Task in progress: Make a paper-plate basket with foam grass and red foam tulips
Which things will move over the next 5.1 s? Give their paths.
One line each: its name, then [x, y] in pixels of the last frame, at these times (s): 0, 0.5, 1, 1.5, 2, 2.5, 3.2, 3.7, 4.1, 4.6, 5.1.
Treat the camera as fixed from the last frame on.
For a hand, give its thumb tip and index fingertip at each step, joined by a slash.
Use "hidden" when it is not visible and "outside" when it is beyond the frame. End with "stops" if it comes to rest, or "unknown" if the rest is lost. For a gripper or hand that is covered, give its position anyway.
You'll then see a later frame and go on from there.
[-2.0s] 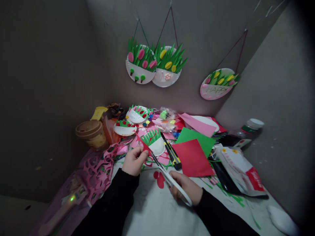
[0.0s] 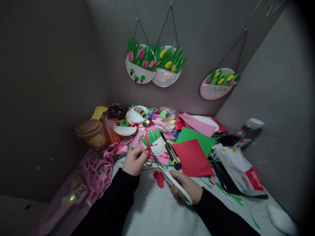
white-handled scissors: [170, 178] [170, 178] [171, 178] [170, 177] [170, 176] [170, 177] [170, 177] [177, 165] [176, 157] [183, 156] [183, 156]
red foam scrap: [149, 142] [149, 142] [151, 141] [155, 144] [155, 145] [156, 147] [156, 151] [149, 168] hidden hidden hidden
red foam petal: hidden hidden hidden [146, 151] [146, 149] [147, 151] [146, 151] [145, 149] [156, 158] [166, 168] [173, 165]
left hand: [148, 151]/[146, 159] [148, 151]/[146, 159] [146, 151]/[146, 157] [145, 150]/[145, 155] [148, 149]/[146, 156] [149, 152]/[147, 158] [147, 151]/[146, 157] [146, 148]/[146, 153] [155, 158]/[154, 158] [163, 166]/[165, 163] [160, 170]/[160, 169]
right hand: [176, 194]/[171, 185] [176, 194]/[171, 185] [176, 193]/[172, 184] [176, 193]/[173, 184] [176, 193]/[173, 183] [175, 194]/[171, 184] [177, 193]/[172, 185] [173, 177]/[176, 172] [178, 164]/[181, 157] [172, 166]/[170, 159] [174, 164]/[174, 159]

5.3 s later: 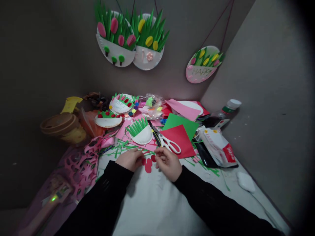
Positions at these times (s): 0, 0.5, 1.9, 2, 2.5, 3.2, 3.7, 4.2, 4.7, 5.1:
red foam petal: [144, 161] [146, 162] [151, 157] [151, 157] [150, 157] [150, 157] hidden hidden hidden hidden
left hand: [140, 162]/[142, 161] [147, 167]/[146, 162] [150, 157]/[150, 162] [149, 156]/[149, 163] [152, 158]/[152, 157] [153, 159]/[152, 157] [152, 159]/[153, 160] [152, 157]/[153, 161] stops
right hand: [156, 157]/[154, 152] [155, 158]/[153, 154] [154, 156]/[157, 153] [155, 157]/[155, 154] [157, 157]/[153, 158] [156, 156]/[155, 156] [157, 156]/[156, 155] [157, 155]/[156, 154] [155, 156]/[154, 157] [155, 154]/[157, 158]

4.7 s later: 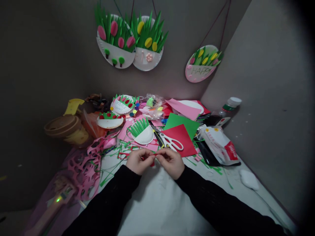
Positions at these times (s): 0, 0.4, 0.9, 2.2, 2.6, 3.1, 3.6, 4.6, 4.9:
white-handled scissors: [169, 141] [169, 141] [169, 141] [169, 141] [169, 141] [167, 141] [168, 146] [149, 166] [149, 166]
red foam petal: [155, 154] [155, 154] [157, 152] [154, 153] [154, 151] [137, 141] [131, 140] stops
left hand: [155, 156]/[154, 161] [154, 157]/[154, 162] [152, 155]/[153, 159] [153, 154]/[152, 160] [152, 151]/[150, 155] [140, 141]/[138, 145] [134, 139]/[132, 141] [134, 140]/[132, 144] [134, 140]/[132, 145]
right hand: [157, 155]/[156, 156] [158, 153]/[159, 157] [160, 149]/[161, 154] [156, 154]/[158, 158] [156, 153]/[158, 156] [170, 145]/[172, 144] [167, 149]/[169, 152] [152, 179]/[149, 171] [152, 180]/[147, 170]

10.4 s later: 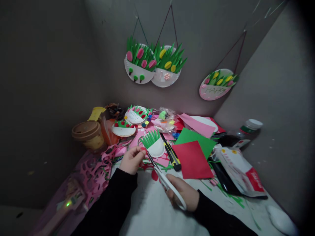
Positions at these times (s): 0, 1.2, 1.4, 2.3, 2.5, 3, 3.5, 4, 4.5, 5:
white-handled scissors: [165, 180] [183, 157] stops
red foam petal: [144, 151] [169, 168] [169, 170] [170, 169] [169, 171] [170, 172] [162, 173] [165, 168] [167, 167] [167, 168]
red foam petal: hidden hidden hidden [156, 174] [156, 174] [158, 171] [157, 173] [163, 168] [166, 169] [166, 169]
left hand: [147, 150]/[143, 155] [168, 168]/[169, 177] [167, 171]/[168, 174] [153, 176]/[154, 173] [156, 178]/[157, 172] [153, 166]/[155, 165] [156, 164]/[155, 162] [163, 166]/[161, 174] [166, 171]/[165, 176] [167, 171]/[166, 179]
right hand: [166, 197]/[166, 189] [170, 171]/[170, 169] [172, 171]/[172, 173] [173, 168]/[172, 170] [173, 170]/[171, 172] [173, 171]/[172, 174] [166, 174]/[166, 179] [167, 172]/[167, 175] [170, 168]/[169, 170] [170, 167]/[170, 170]

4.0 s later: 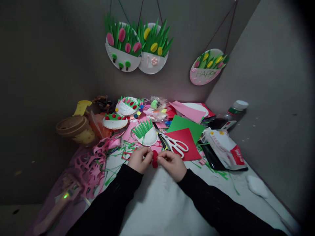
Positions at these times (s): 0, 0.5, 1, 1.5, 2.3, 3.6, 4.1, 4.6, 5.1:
red foam petal: [156, 155] [158, 154] [158, 154] [159, 155] [160, 157] [161, 156] [149, 161] [151, 157] [154, 152]
red foam petal: [154, 155] [157, 155] [157, 156] [159, 155] [159, 157] [154, 161] [144, 152] [149, 155] [153, 153]
left hand: [154, 153]/[153, 160] [157, 157]/[156, 162] [158, 158]/[157, 164] [158, 157]/[158, 163] [159, 159]/[159, 164] [156, 166]/[155, 161] [141, 147]/[140, 147] [147, 153]/[148, 152] [154, 153]/[152, 156]
right hand: [158, 158]/[158, 160] [160, 154]/[160, 157] [161, 153]/[161, 156] [162, 151]/[163, 155] [162, 151]/[164, 156] [163, 152]/[163, 155] [155, 159]/[156, 162] [153, 157]/[154, 155] [157, 153]/[158, 150]

